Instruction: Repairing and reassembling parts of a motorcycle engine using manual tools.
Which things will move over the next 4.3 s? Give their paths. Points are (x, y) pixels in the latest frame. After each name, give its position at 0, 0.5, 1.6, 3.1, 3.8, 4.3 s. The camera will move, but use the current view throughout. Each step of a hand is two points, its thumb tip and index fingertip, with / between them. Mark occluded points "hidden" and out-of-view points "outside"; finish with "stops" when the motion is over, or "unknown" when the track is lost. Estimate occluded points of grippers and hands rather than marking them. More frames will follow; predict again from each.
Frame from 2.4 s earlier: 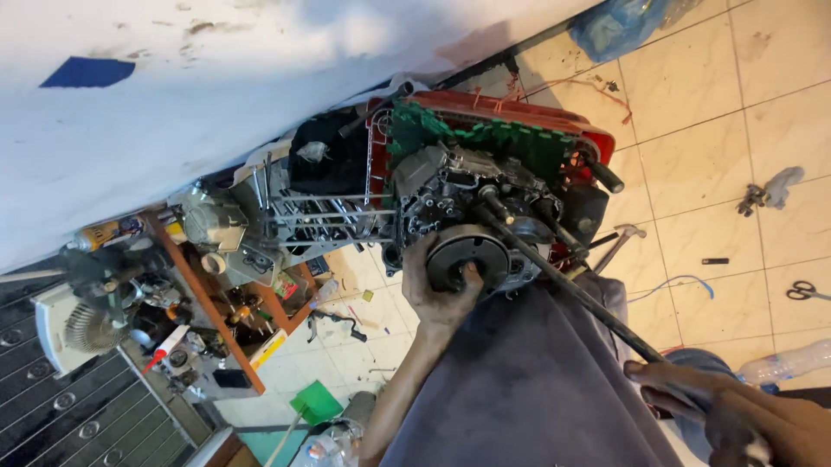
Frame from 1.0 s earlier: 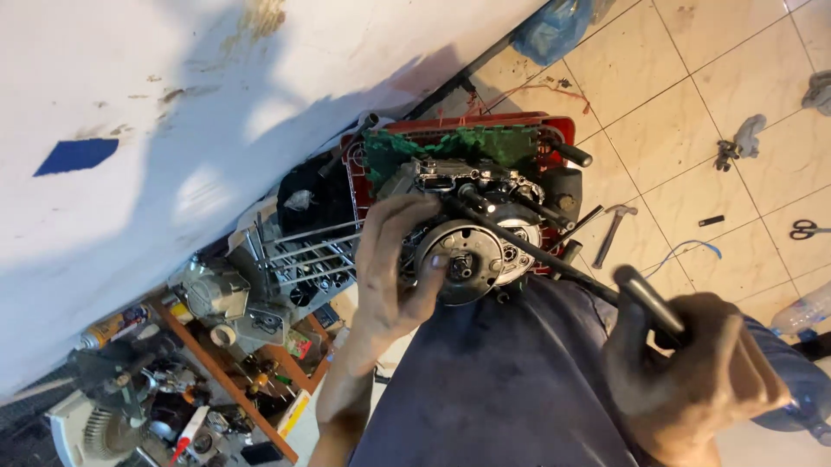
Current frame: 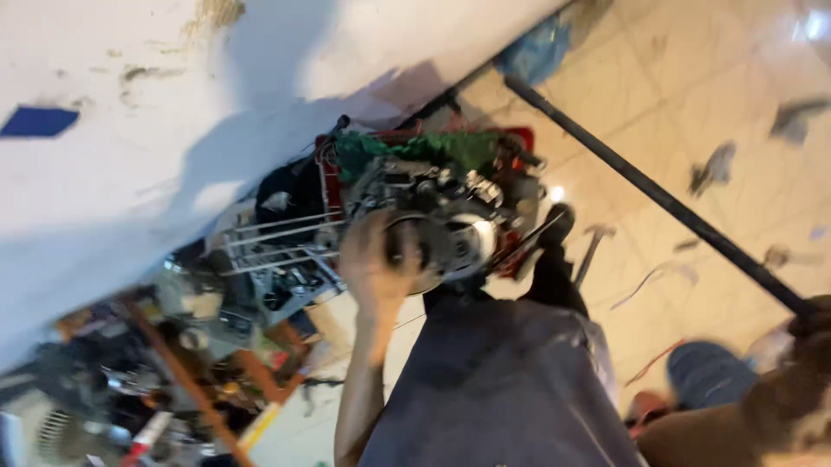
black T-handle socket wrench: (688, 218) (726, 148) (528, 97) (549, 248) stops
motorcycle engine block: (426, 227) (426, 227) (426, 227) (426, 227) (409, 241) (412, 265)
red plastic crate: (435, 175) (435, 175) (435, 175) (450, 204) (442, 213) (442, 239)
left hand: (400, 229)/(380, 214) (451, 334)/(451, 331) (583, 236)/(585, 236) (520, 270)/(511, 283) (510, 263)/(495, 277) (497, 303)/(474, 311)
right hand: (753, 304)/(748, 308) (678, 118)/(705, 119) (543, 47)/(553, 30) (420, 113)/(412, 122) (417, 131)/(390, 131) (426, 141)/(426, 149)

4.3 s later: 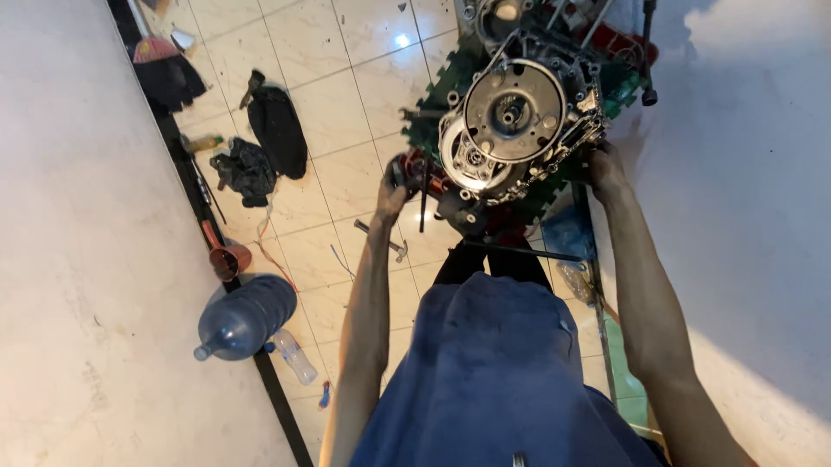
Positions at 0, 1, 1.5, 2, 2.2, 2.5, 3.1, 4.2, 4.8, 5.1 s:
black T-handle socket wrench: (519, 250) (519, 250) (519, 250) (495, 249) (482, 253) (470, 282) (448, 405) (531, 321) (660, 297) (617, 298)
motorcycle engine block: (519, 114) (499, 116) (502, 107) stops
red plastic crate: (509, 145) (492, 152) (483, 147) stops
left hand: (415, 180)/(409, 153) (400, 160)/(379, 138) (423, 223)/(397, 206) (470, 248)/(477, 229) (468, 250)/(475, 232) (466, 281)/(463, 265) (476, 361)/(464, 339) (462, 171)/(412, 138) (471, 154)/(452, 109) (480, 155)/(452, 124)
right hand: (587, 146)/(577, 143) (566, 162)/(558, 155) (539, 217)/(538, 208) (504, 248)/(493, 224) (501, 257)/(492, 238) (483, 257)/(477, 246) (493, 278)/(480, 271) (538, 297)/(546, 292) (618, 250)/(626, 247) (586, 253)/(592, 249)

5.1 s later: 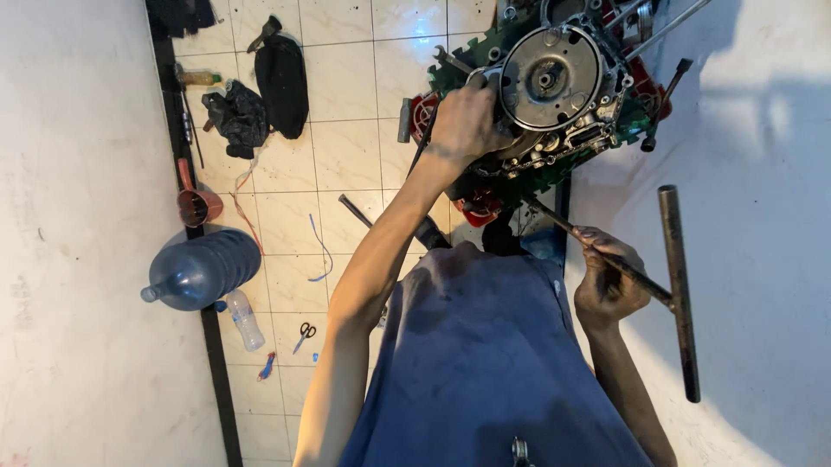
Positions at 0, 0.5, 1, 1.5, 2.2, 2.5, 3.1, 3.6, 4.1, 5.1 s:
black T-handle socket wrench: (630, 272) (611, 269) (560, 246) (565, 237) (554, 234) (546, 241) (502, 249) (487, 237) (488, 235) (459, 237)
metal clutch lifter plate with bearing: hidden hidden hidden (491, 112) (487, 112) (475, 105) (438, 111) (400, 177) (396, 215) (394, 238)
left hand: (503, 139)/(486, 103) (496, 133)/(482, 111) (491, 134)/(485, 117) (494, 134)/(490, 93) (483, 144)/(482, 75) (481, 139)/(477, 70) (454, 141)/(442, 85) (398, 173)/(411, 143) (390, 196)/(404, 192) (380, 225)/(411, 212)
right hand: (589, 245)/(596, 241) (567, 243)/(576, 239) (529, 236)/(533, 231) (538, 227)/(542, 224) (529, 223)/(535, 220) (522, 231)/(530, 227) (493, 239)/(485, 229) (478, 234)/(479, 229) (475, 238)/(481, 234) (483, 153)/(488, 140)

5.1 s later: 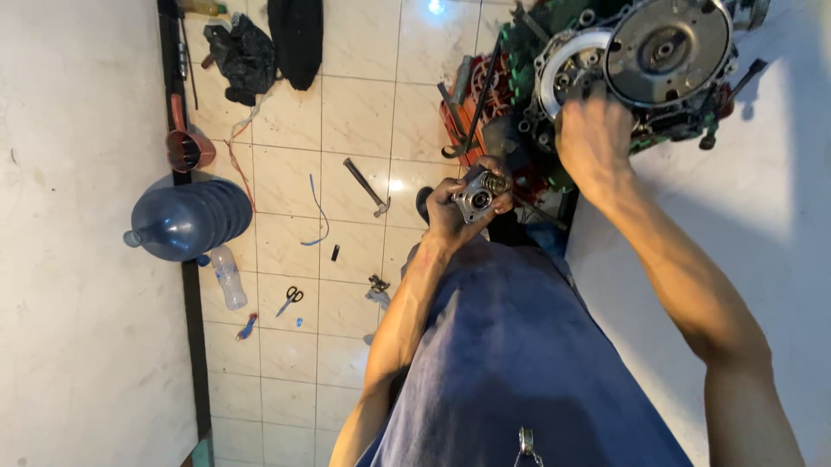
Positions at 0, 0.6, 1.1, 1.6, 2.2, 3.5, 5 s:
metal clutch lifter plate with bearing: (479, 198) (500, 165) (467, 182) (466, 190) (479, 190) (494, 202) (500, 210)
bunch of clutch coil springs: (492, 182) (504, 185) (465, 194) (473, 197) (480, 189) (490, 209) (495, 216)
left hand: (460, 183)/(494, 173) (485, 142)/(511, 126) (449, 151)/(474, 155) (425, 155)/(476, 166) (478, 164)/(496, 155) (491, 184)/(510, 177) (496, 197)/(515, 187)
right hand: (570, 120)/(578, 107) (506, 203)/(517, 181) (550, 119)/(559, 101) (535, 131)/(542, 104) (473, 200)/(479, 165) (600, 105)/(597, 85) (539, 119)/(529, 38)

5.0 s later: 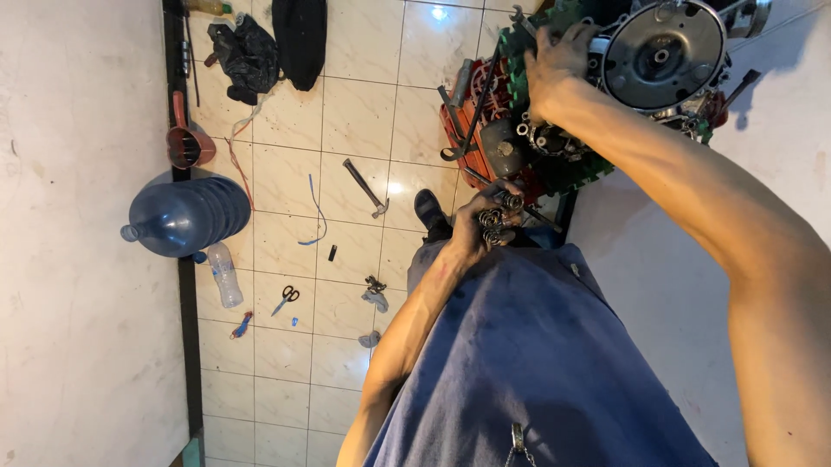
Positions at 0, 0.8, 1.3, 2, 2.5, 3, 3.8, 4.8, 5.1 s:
metal clutch lifter plate with bearing: (499, 214) (515, 221) (513, 222) (500, 188) (503, 175) (466, 185) (440, 187) (469, 222) (443, 213)
bunch of clutch coil springs: (493, 221) (507, 227) (506, 229) (495, 200) (500, 185) (461, 195) (431, 196) (460, 234) (428, 228)
left hand: (495, 202)/(514, 192) (513, 206)/(533, 201) (509, 210)/(530, 203) (496, 173)/(517, 163) (490, 156)/(511, 142) (457, 169)/(481, 163) (429, 173)/(450, 171) (466, 209)/(483, 216) (440, 198)/(468, 199)
right hand: (539, 127)/(531, 48) (650, 125)/(593, 64) (599, 111)/(588, 87) (586, 139)/(582, 115) (538, 192)/(542, 169) (475, 190)/(484, 172) (452, 179)/(448, 154) (481, 206)/(502, 207) (518, 209)/(530, 212)

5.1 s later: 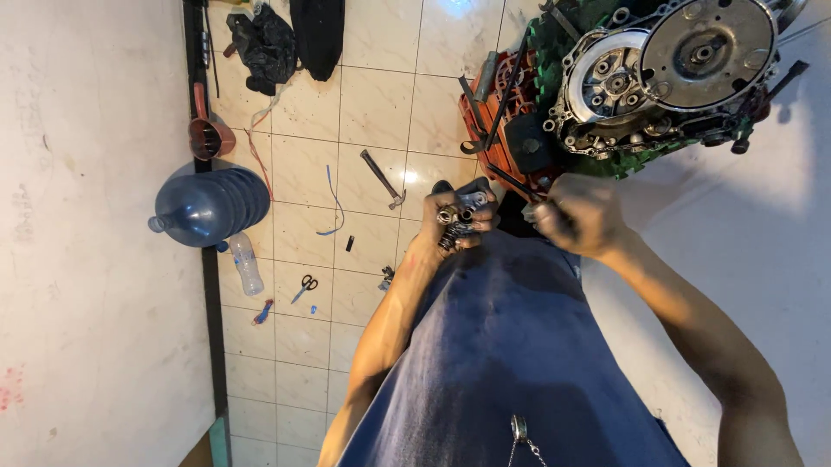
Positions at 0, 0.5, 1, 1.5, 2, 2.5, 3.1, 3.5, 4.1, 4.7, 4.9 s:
metal clutch lifter plate with bearing: (465, 211) (465, 201) (467, 201) (473, 206) (450, 179) (491, 185) (360, 148) (405, 46) outside outside outside
bunch of clutch coil springs: (451, 227) (447, 228) (450, 233) (493, 218) (515, 218) (470, 181) (424, 144) (437, 41) outside outside outside
left hand: (462, 196)/(491, 197) (446, 214)/(491, 182) (445, 218)/(489, 180) (479, 200)/(467, 167) (449, 191)/(450, 153) (510, 181)/(496, 152) (354, 143)/(356, 137) (424, 38)/(418, 33) outside outside outside
right hand: (543, 209)/(555, 211) (563, 211)/(543, 199) (561, 213)/(544, 204) (506, 188)/(493, 186) (509, 214)/(494, 200) (512, 168)/(491, 163) (443, 117)/(421, 119) (452, 19)/(445, 17) outside outside outside

